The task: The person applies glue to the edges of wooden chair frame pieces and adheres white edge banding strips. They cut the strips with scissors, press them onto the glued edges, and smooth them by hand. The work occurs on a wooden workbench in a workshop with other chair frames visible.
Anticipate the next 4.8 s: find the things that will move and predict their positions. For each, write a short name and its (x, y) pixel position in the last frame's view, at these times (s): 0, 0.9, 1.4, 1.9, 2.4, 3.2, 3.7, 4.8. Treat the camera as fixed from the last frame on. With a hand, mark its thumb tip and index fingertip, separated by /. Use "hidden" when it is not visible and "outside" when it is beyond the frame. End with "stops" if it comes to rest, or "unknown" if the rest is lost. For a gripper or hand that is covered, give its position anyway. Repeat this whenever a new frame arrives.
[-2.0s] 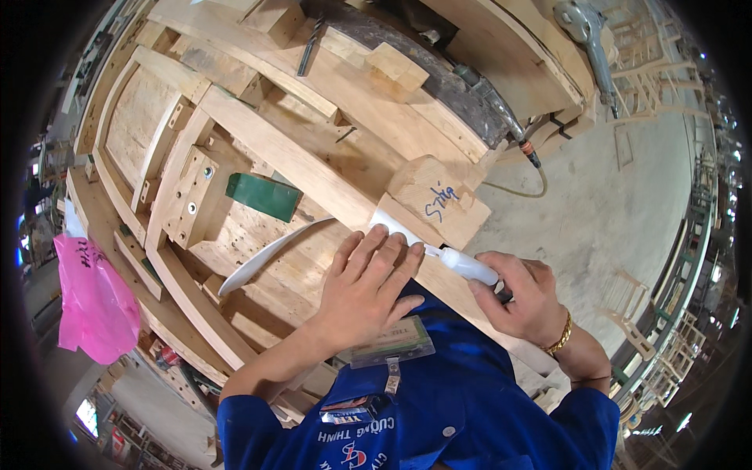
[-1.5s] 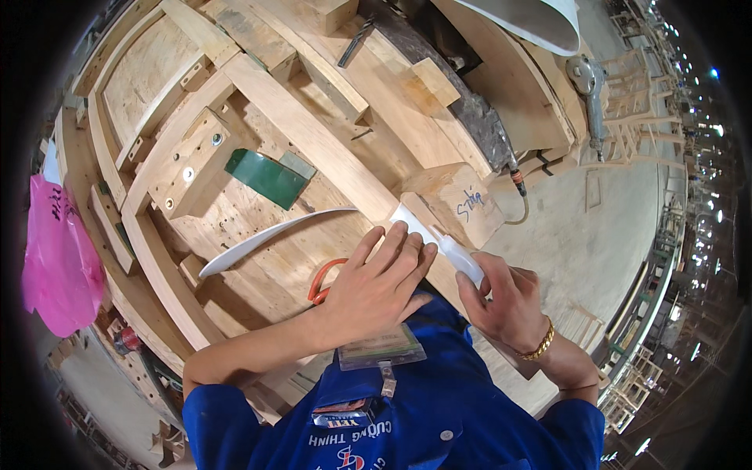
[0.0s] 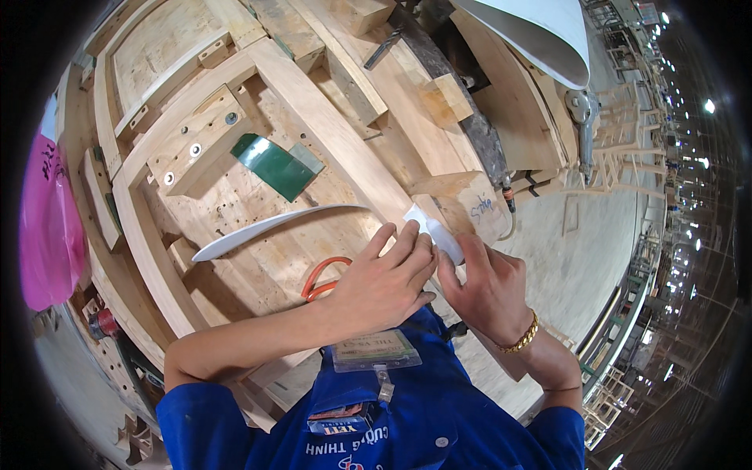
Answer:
small white glue bottle: (444, 241) (451, 246) (477, 271) (472, 267) (495, 271) (508, 283) (511, 247) (265, 265)
short white strip piece: (418, 220) (421, 221) (431, 229) (436, 231) stops
left hand: (429, 298)/(430, 249) (426, 298)/(432, 253) (418, 298)/(433, 250) (410, 295)/(426, 250) (405, 285)/(421, 243) (377, 270)/(364, 231) (377, 271)/(342, 266) (236, 393)/(205, 375)
right hand: (447, 256)/(458, 246) (454, 260)/(464, 249) (484, 285)/(491, 274) (479, 280)/(485, 266) (506, 284)/(504, 269) (509, 290)/(505, 272) (502, 267)/(501, 247) (280, 276)/(274, 259)

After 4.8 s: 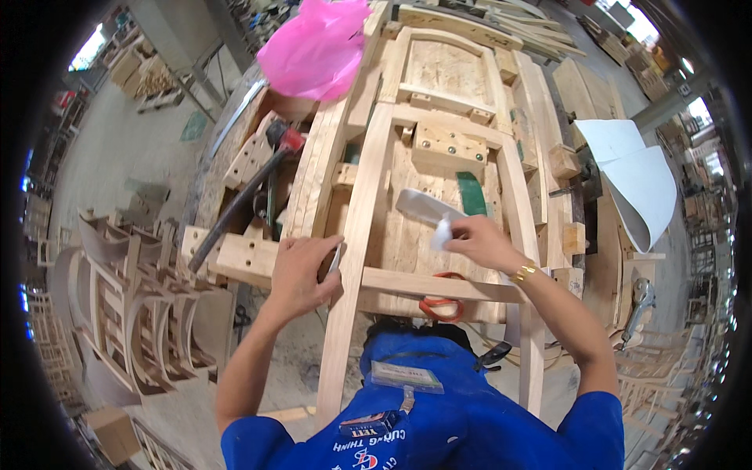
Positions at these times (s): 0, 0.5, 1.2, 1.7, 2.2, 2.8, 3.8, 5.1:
small white glue bottle: (442, 234) (421, 242) stops
left hand: (333, 274)/(336, 239) (335, 273)/(337, 238) (363, 205)/(350, 191) (377, 197)/(359, 173) (381, 202)/(370, 177) (371, 202)/(369, 179) (398, 193)/(372, 175) (386, 196)/(375, 173)
right hand: (446, 247)/(445, 238) (431, 251)/(436, 243) (514, 371)/(529, 344) (511, 370)/(525, 340) (516, 364)/(517, 346) (513, 367)/(517, 340) (540, 355)/(544, 343) (526, 362)/(529, 347)

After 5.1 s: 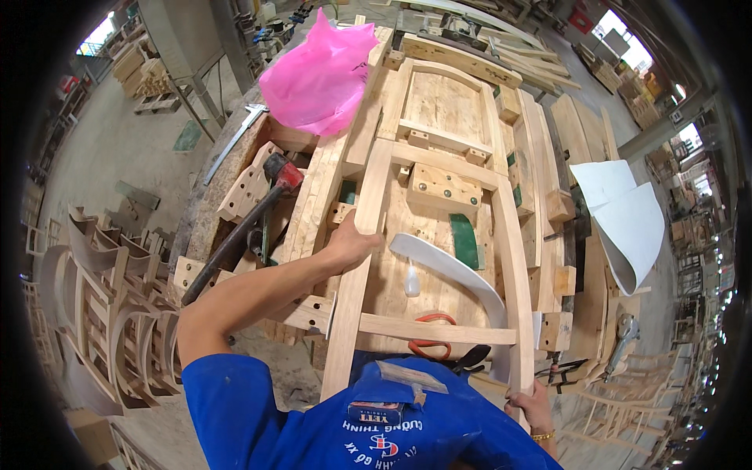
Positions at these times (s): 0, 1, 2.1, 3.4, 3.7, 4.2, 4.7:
right hand: (512, 397)/(514, 382) (510, 395)/(513, 382) (511, 396)/(513, 379) (518, 395)/(520, 381) (524, 394)/(525, 381) (530, 393)/(532, 380) (509, 394)/(514, 377)

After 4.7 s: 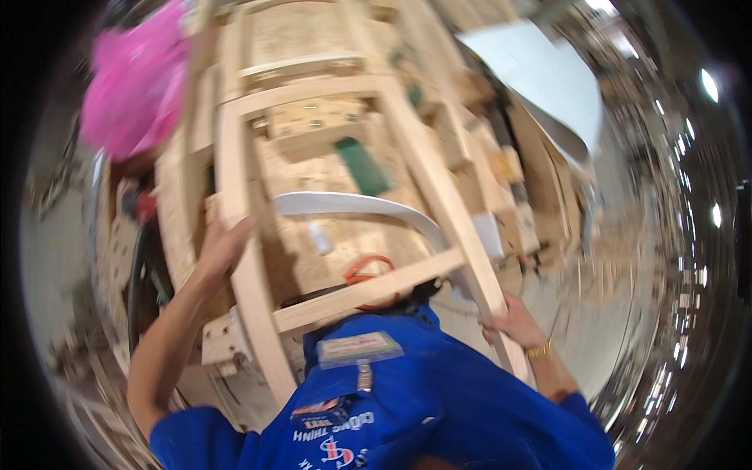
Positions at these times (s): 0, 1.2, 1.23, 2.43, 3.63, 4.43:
wooden chair back frame: (311, 96) (317, 97) (318, 95) (320, 92) (294, 109) (293, 102)
left hand: (257, 217)/(250, 197) (260, 226)/(251, 200) (259, 227)/(251, 201) (259, 219)/(247, 191) (270, 207)/(251, 180) (267, 211)/(252, 186)
right hand: (483, 322)/(481, 299) (485, 328)/(480, 302) (485, 329)/(480, 302) (484, 327)/(478, 300) (497, 316)/(496, 298) (494, 317)/(491, 300)

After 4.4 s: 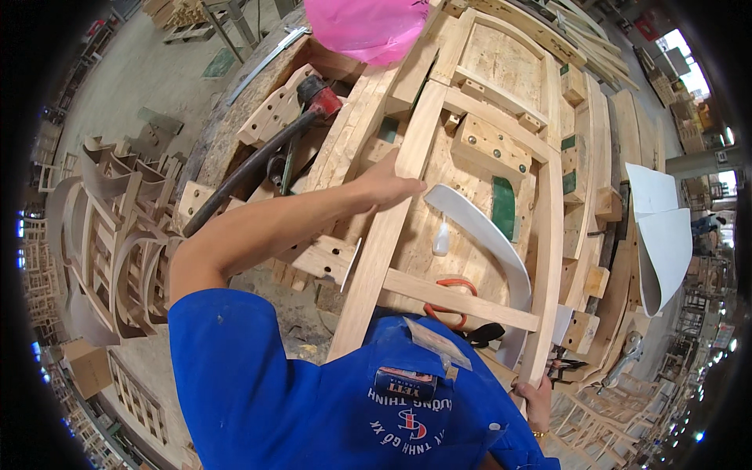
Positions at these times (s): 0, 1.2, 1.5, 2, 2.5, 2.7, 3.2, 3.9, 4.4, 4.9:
wooden chair back frame: (496, 122) (518, 163) (516, 160) (507, 159) (477, 161) (477, 159) (469, 155) (472, 152) (469, 154) (499, 142)
left hand: (425, 186)/(419, 158) (345, 355)/(358, 336) (347, 353)/(357, 331) (354, 354)/(366, 338) (367, 355)/(377, 335) (368, 355)/(381, 335) (373, 357)/(386, 336) (377, 358)/(388, 338) (378, 356)/(390, 332) (350, 355)/(351, 342)
right hand: (521, 385)/(525, 371) (543, 370)/(531, 364) (544, 369)/(531, 365) (551, 366)/(537, 365) (561, 363)/(545, 362) (564, 362)/(548, 362) (569, 361)/(553, 361) (568, 362)/(552, 361) (564, 363)/(551, 361) (515, 380)/(522, 364)

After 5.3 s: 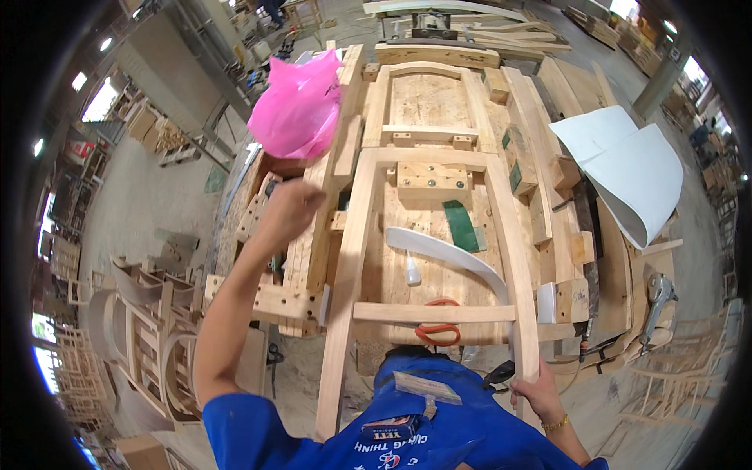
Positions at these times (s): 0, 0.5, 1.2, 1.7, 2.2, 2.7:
left hand: (322, 200)/(321, 198) (364, 117)/(364, 114) (386, 123)/(365, 120) (386, 123)/(365, 120) (382, 122)/(367, 121) (359, 145)/(359, 138)
right hand: (512, 384)/(521, 352) (511, 396)/(530, 377) (510, 393)/(531, 393) (506, 404)/(531, 398) (533, 395)/(545, 383) (540, 384)/(557, 368)

